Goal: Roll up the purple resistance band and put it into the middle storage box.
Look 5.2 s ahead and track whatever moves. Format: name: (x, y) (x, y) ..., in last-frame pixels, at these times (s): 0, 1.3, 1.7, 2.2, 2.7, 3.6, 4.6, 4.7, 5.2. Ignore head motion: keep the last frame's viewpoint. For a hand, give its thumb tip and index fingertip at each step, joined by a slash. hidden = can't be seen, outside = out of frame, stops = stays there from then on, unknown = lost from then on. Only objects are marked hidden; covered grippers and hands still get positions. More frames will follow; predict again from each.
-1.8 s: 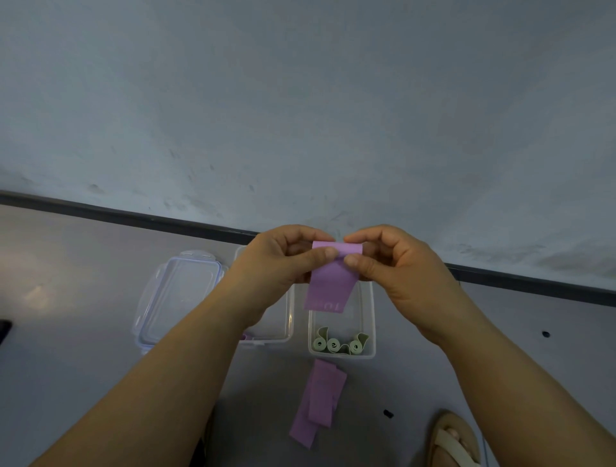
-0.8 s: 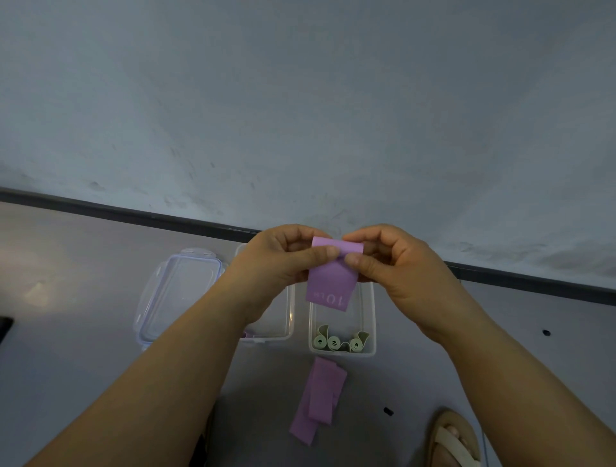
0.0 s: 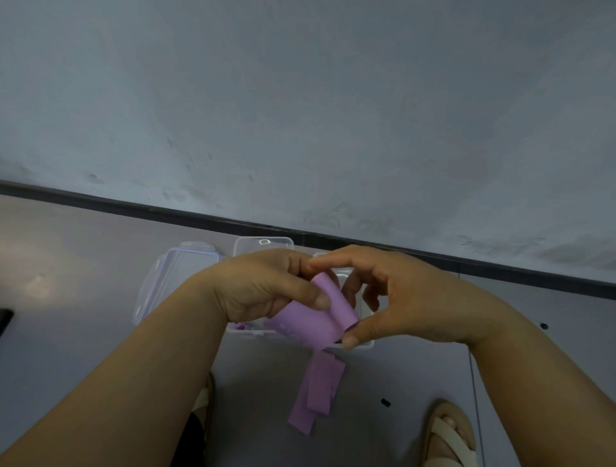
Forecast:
purple resistance band: (322, 310) (323, 296) (327, 305) (320, 264) (330, 263) (328, 256) (322, 273) (322, 276) (328, 257)
left hand: (329, 308)/(348, 295) (338, 287)/(338, 298) (353, 303)/(347, 299) (332, 251)/(337, 251) (330, 233)/(336, 238) (325, 241)/(330, 224) (329, 268)/(329, 263) (330, 270)/(332, 265) (324, 257)/(330, 254)
right hand: (334, 343)/(307, 267) (329, 333)/(320, 262) (333, 334)/(326, 279) (363, 224)/(339, 251) (347, 227)/(341, 242) (345, 232)/(336, 243) (313, 307)/(307, 225) (313, 312)/(302, 239) (318, 287)/(329, 228)

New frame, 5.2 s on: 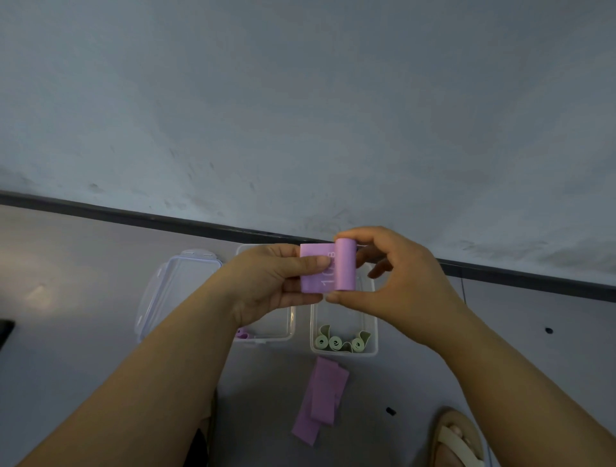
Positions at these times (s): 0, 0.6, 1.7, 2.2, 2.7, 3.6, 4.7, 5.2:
purple resistance band: (331, 267) (330, 271) (328, 279) (334, 282) (334, 275) (333, 273) (338, 269) (341, 275)
left hand: (328, 267)/(333, 263) (326, 265)/(331, 259) (339, 271)/(339, 264) (344, 274)/(343, 268) (335, 268)/(343, 262) (333, 267)/(338, 260) (335, 268)/(349, 261) (341, 267)/(346, 262)
right hand: (322, 297)/(332, 238) (323, 298)/(327, 246) (318, 308)/(315, 239) (323, 304)/(317, 255) (318, 308)/(320, 246) (316, 303)/(319, 237) (322, 300)/(322, 238) (323, 294)/(328, 252)

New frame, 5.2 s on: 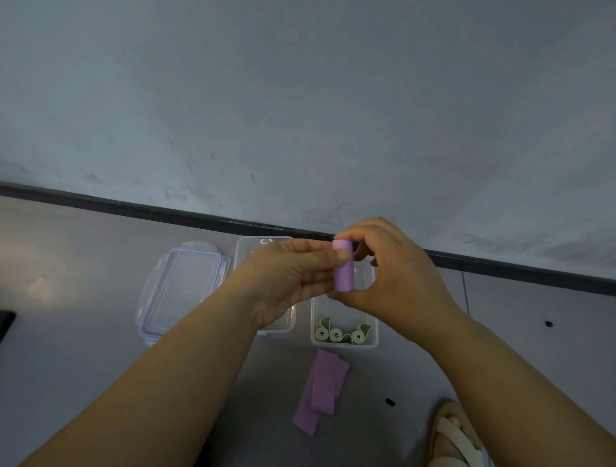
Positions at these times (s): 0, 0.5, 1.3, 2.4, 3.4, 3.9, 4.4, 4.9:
purple resistance band: (344, 266) (335, 272) (337, 277) (275, 319) (255, 324) stops
left hand: (343, 258)/(349, 253) (341, 267)/(341, 254) (344, 280)/(346, 266) (217, 324)/(215, 323) (233, 321)/(229, 312) stops
right hand: (325, 285)/(331, 243) (328, 268)/(333, 251) (344, 259)/(341, 253) (274, 321)/(283, 313) (255, 324)/(260, 321) stops

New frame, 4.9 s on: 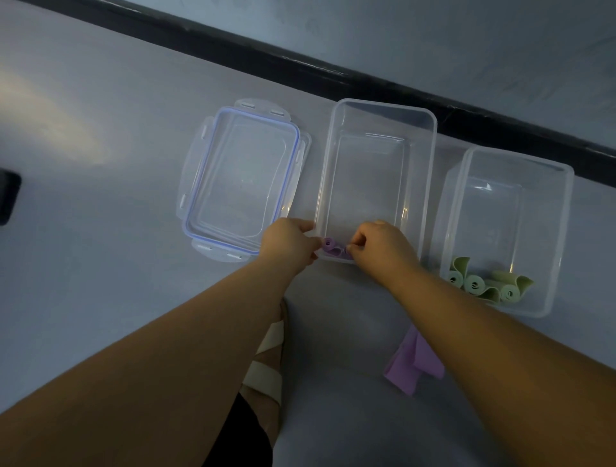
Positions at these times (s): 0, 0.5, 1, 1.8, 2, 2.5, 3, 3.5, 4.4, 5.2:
purple resistance band: (346, 251) (348, 251) (362, 254) stops
purple resistance band: (415, 357) (415, 357) (415, 357) (419, 343) (424, 351) outside hidden hidden hidden hidden
left hand: (323, 238)/(311, 221) (320, 234)/(312, 225) (327, 280)/(318, 291) (421, 328)/(405, 305) (421, 344)/(423, 303) (591, 374)/(586, 404) unknown
right hand: (349, 241)/(353, 245) (350, 241)/(349, 239) (416, 301)/(421, 304) (435, 324)/(430, 327) (433, 342)/(430, 333) outside unknown

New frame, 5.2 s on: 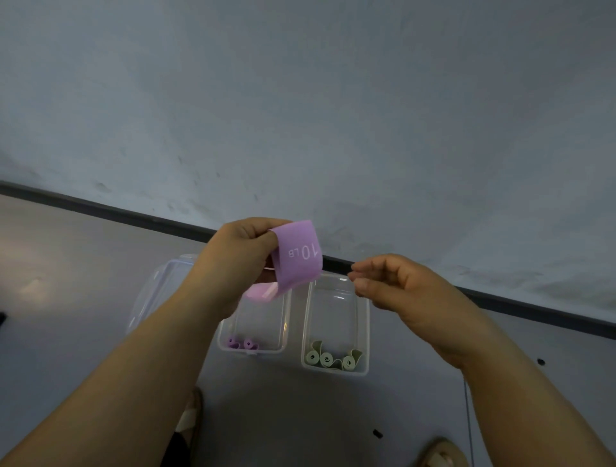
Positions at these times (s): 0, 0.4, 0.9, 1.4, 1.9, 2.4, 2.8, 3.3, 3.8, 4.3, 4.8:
purple resistance band: (293, 260) (326, 291) (337, 284) (359, 291) (343, 238) (353, 278) (325, 279) (340, 283) (335, 289) stops
left hand: (278, 235)/(300, 226) (284, 227)/(305, 216) (337, 295)/(347, 246) (351, 260)/(355, 253) (355, 248)/(360, 254) (344, 245)/(347, 227) (335, 245)/(338, 246) (329, 248)/(340, 242) (341, 258)/(344, 250) (337, 255)/(341, 246) (339, 260)/(343, 249)
right hand: (352, 278)/(349, 266) (341, 270)/(336, 275) (363, 252)/(355, 254) (371, 246)/(363, 248) (347, 240)/(335, 252) (355, 249)/(350, 265) (355, 251)/(349, 250) (358, 247)/(351, 242) (356, 252)/(344, 252) (352, 246)/(345, 245) (352, 253)/(347, 244)

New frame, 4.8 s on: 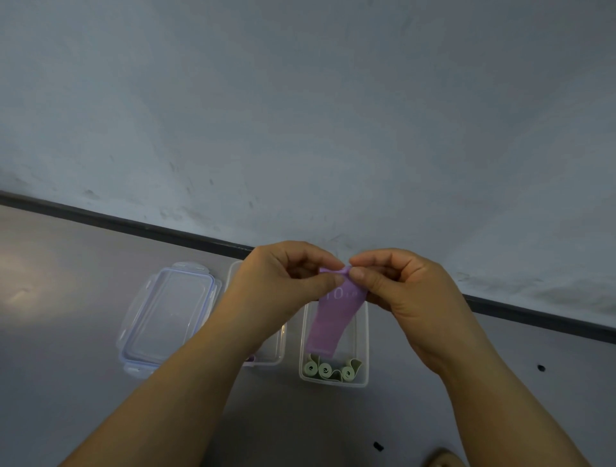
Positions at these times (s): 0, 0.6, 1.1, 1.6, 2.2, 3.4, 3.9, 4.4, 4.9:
purple resistance band: (336, 308) (323, 303) (340, 304) (326, 300) (331, 300) (309, 341) (326, 336) (309, 342) (315, 310)
left hand: (341, 277)/(345, 266) (334, 272)/(339, 261) (340, 269)/(340, 261) (333, 272)/(338, 259) (334, 266)/(336, 258) (329, 311)/(339, 318) (350, 318)/(346, 323) (344, 313)/(341, 325) (340, 282)/(338, 289)
right hand: (355, 271)/(348, 261) (351, 264)/(339, 264) (351, 268)/(349, 261) (354, 266)/(338, 265) (348, 274)/(343, 261) (325, 379)/(302, 287) (329, 378)/(312, 294) (329, 380)/(314, 293) (339, 316)/(321, 273)

